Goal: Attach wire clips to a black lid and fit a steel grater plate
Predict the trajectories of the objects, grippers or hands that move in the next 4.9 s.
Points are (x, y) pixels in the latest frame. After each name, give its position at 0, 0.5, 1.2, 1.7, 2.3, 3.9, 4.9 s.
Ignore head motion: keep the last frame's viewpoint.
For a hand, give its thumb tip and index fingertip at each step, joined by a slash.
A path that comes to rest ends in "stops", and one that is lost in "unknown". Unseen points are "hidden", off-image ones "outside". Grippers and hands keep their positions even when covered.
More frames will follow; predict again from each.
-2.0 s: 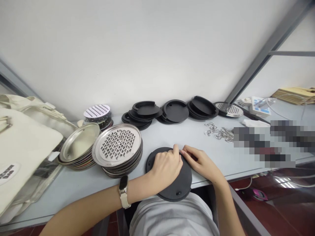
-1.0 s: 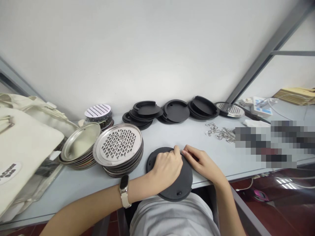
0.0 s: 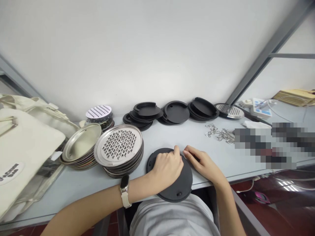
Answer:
black round lid with steel plate: (169, 175) (169, 175) (169, 175) (170, 175) (174, 171) (171, 163) (171, 163)
small wire clip: (182, 152) (181, 152) (177, 150) (183, 151) (188, 147) (183, 146) (183, 146)
left hand: (179, 157)/(178, 152) (179, 158)/(178, 153) (178, 158)/(179, 154) (179, 157)/(180, 149) (188, 155)/(186, 147) unknown

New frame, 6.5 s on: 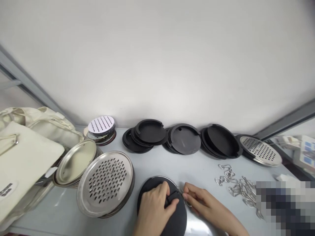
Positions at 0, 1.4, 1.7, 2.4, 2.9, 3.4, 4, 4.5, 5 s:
black round lid with steel plate: (162, 208) (161, 212) (158, 217) (156, 220) (156, 219) (156, 218) (156, 220) (155, 220) (156, 217)
small wire clip: (183, 193) (180, 191) (179, 200) (179, 205) (179, 204) (179, 204) stops
left hand: (172, 200)/(168, 199) (169, 204)/(170, 201) (166, 213)/(168, 211) (174, 214)/(177, 200) (175, 214)/(179, 199) (174, 214)/(179, 200) (174, 214)/(178, 200) (174, 215)/(178, 201) (174, 212)/(179, 198)
right hand: (184, 192)/(190, 202) (187, 202)/(192, 205) (185, 209)/(191, 217) (181, 209)/(186, 221) (180, 208)/(182, 218) (181, 207)/(184, 219) (182, 208)/(187, 221) (181, 208)/(185, 220) (181, 206)/(185, 218)

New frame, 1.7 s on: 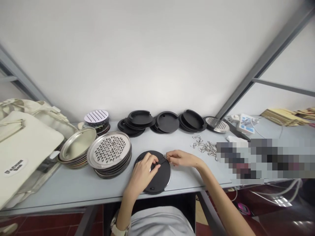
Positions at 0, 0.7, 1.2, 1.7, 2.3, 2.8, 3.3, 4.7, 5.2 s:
left hand: (157, 165)/(159, 165) (162, 166)/(164, 158) stops
right hand: (170, 161)/(174, 164) (167, 163)/(171, 170) (167, 162)/(169, 169) (167, 162)/(170, 169) (168, 163)/(172, 169) (168, 163)/(171, 170) (167, 161)/(171, 168) (168, 162)/(173, 168) (168, 162)/(173, 167)

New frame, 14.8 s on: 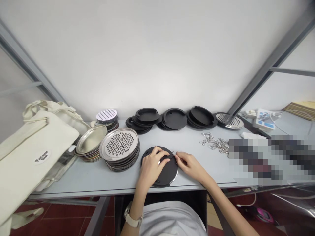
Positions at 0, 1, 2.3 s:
right hand: (175, 156)/(182, 165) (175, 155)/(180, 164) (177, 154)/(178, 158)

